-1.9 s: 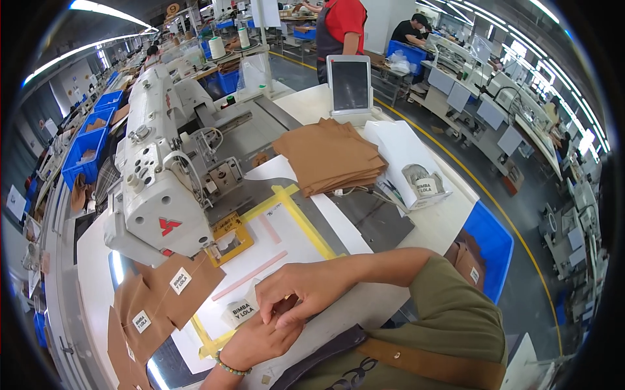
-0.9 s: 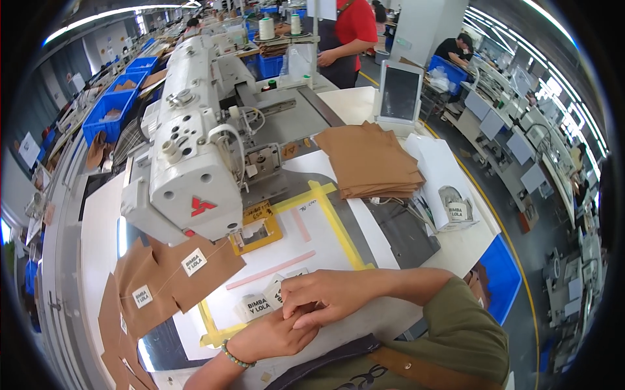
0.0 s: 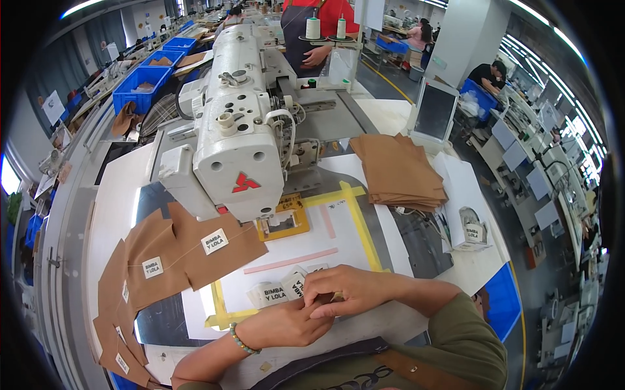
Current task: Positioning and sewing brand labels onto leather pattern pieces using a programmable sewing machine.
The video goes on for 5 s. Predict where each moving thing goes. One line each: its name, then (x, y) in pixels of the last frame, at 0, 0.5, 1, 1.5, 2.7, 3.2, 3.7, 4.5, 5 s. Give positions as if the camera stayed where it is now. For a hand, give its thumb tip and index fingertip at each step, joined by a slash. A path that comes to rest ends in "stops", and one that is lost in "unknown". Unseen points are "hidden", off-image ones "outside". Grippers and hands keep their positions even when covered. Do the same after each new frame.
left hand: (316, 321)/(324, 315) (320, 322)/(330, 317) (320, 332)/(331, 322) (332, 350)/(342, 340) (329, 348)/(341, 337) (330, 345)/(342, 336) (327, 342)/(341, 332) (324, 337)/(338, 327) (324, 336)/(338, 327)
right hand: (317, 317)/(305, 306) (315, 309)/(295, 297) (312, 318)/(300, 309) (317, 318)/(296, 311) (317, 319)/(298, 313) (312, 321)/(298, 315) (322, 318)/(297, 312) stops

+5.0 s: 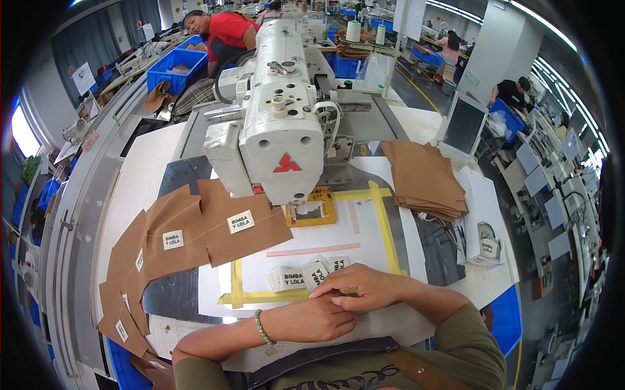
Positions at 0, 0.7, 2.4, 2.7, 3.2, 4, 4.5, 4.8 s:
white BIMBA Y LOLA label: (315, 275) (315, 275) (315, 275) (315, 275) (315, 275) (322, 281) (317, 283) (326, 287)
left hand: (335, 327)/(350, 319) (335, 328)/(349, 319) (334, 328)/(349, 318) (336, 330)/(350, 320) (316, 327)/(325, 313) (313, 301)/(321, 260) (315, 303)/(327, 262) (316, 302)/(331, 264)
right hand: (333, 304)/(312, 295) (335, 304)/(312, 297) (335, 301)/(310, 295) (335, 302)/(311, 295) (352, 290)/(335, 264) (330, 301)/(320, 274) stops

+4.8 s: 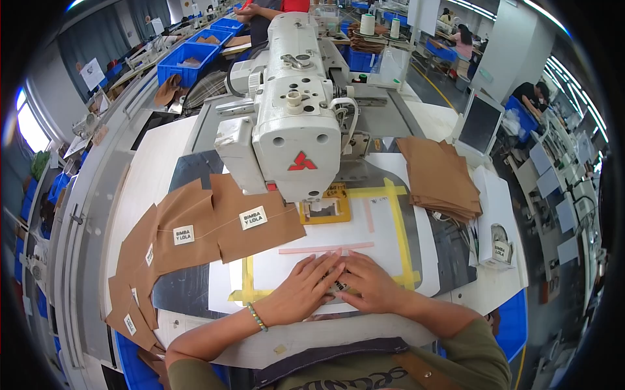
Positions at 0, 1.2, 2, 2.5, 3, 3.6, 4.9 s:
white BIMBA Y LOLA label: (337, 286) (341, 271) (333, 282) (336, 286) stops
white BIMBA Y LOLA label: (353, 266) (353, 266) (340, 257) (357, 251) (361, 250) (371, 261) (373, 251)
small stack of white brand labels: hidden (317, 271) hidden hidden (321, 280) hidden (331, 280)
left hand: (327, 300)/(343, 263) (323, 290)/(329, 252) (326, 290)/(332, 258) (326, 289)/(334, 258) stops
right hand: (339, 295)/(332, 274) (360, 275)/(355, 249) (351, 285)/(337, 267) (361, 280)/(343, 271) (365, 280)/(339, 272) (381, 269)/(365, 258) (367, 265)/(360, 255)

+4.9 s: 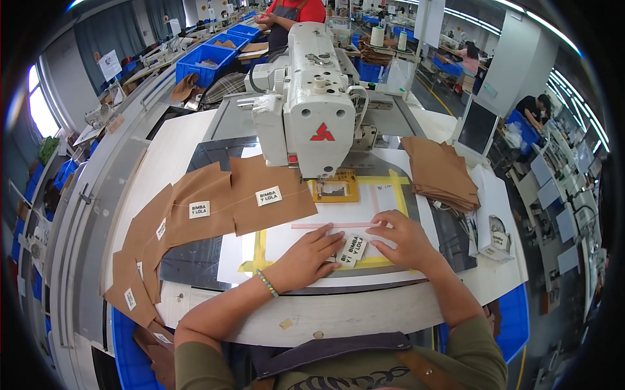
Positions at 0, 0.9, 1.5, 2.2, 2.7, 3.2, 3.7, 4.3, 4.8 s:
white BIMBA Y LOLA label: (353, 248) (359, 247) (364, 244) (372, 240) (366, 246) stops
white BIMBA Y LOLA label: (381, 228) (362, 242) (350, 250) (353, 241) (348, 245) stops
small stack of white brand labels: (341, 257) (332, 256) (327, 257) (325, 250) stops
brown leather piece with sewn label: (269, 197) (269, 197) (269, 197) (269, 197) (269, 197) (269, 197) (262, 191) (263, 183) (265, 185)
brown leather piece with sewn label: (199, 210) (199, 210) (199, 210) (199, 210) (199, 210) (199, 210) (192, 207) (194, 191) (197, 192)
left hand: (336, 266)/(343, 241) (337, 265)/(341, 243) (333, 268)/(338, 244) (324, 266)/(315, 224) (322, 267)/(316, 230) (319, 264)/(314, 232) (257, 213)/(249, 191) (246, 198)/(237, 176) (264, 195)/(251, 171)
right hand: (376, 243)/(369, 232) (363, 260)/(354, 241) (361, 264)/(352, 254) (361, 255)/(354, 233) (358, 259)/(353, 233) (364, 256)/(358, 237) (381, 224)/(375, 215) (402, 216)/(397, 205) (448, 199)/(449, 182)

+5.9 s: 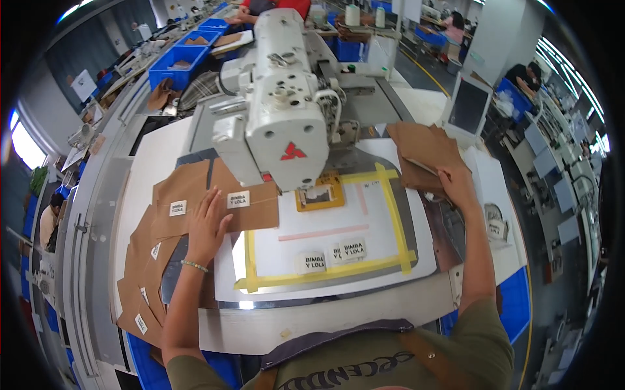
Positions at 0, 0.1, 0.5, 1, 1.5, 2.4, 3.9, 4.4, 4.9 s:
plain brown leather piece: (428, 151) (422, 147) (420, 145) (416, 143) (419, 144) (419, 144) (365, 190) (345, 192) (320, 203)
left hand: (228, 219)/(219, 193) (235, 225)/(231, 200) (264, 250)/(272, 233) (280, 264)/(289, 247) (277, 274)/(284, 258) (264, 281)/(269, 265) (337, 226)/(340, 221) (310, 226)/(315, 219) (283, 237)/(290, 218)
right hand: (440, 172)/(440, 171) (437, 168)/(438, 168) (436, 169)/(435, 165) (433, 167)/(432, 164) (425, 166)/(428, 166) (423, 165)/(425, 165) (367, 226)/(365, 208) (377, 181)/(381, 161) (367, 240)/(361, 212)

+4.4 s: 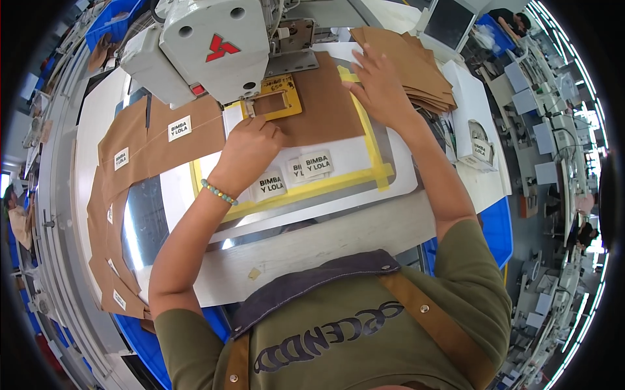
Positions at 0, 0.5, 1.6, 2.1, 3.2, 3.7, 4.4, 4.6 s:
plain brown leather piece: (308, 102) (276, 117) (271, 118) (274, 118) (271, 119) (274, 124) stops
left hand: (267, 144)/(273, 134) (237, 160)/(242, 137) (241, 179)/(235, 143) (241, 179)/(235, 145) (239, 182)/(234, 150) (236, 182)/(231, 149) (293, 369)/(313, 383) (287, 365)/(304, 376)
right hand: (344, 88)/(349, 67) (336, 155)/(327, 123) (327, 161)/(317, 129) (329, 157)/(317, 125) (329, 156)/(319, 128) (331, 157)/(321, 132) (326, 168)/(321, 154) (329, 168)/(323, 156)

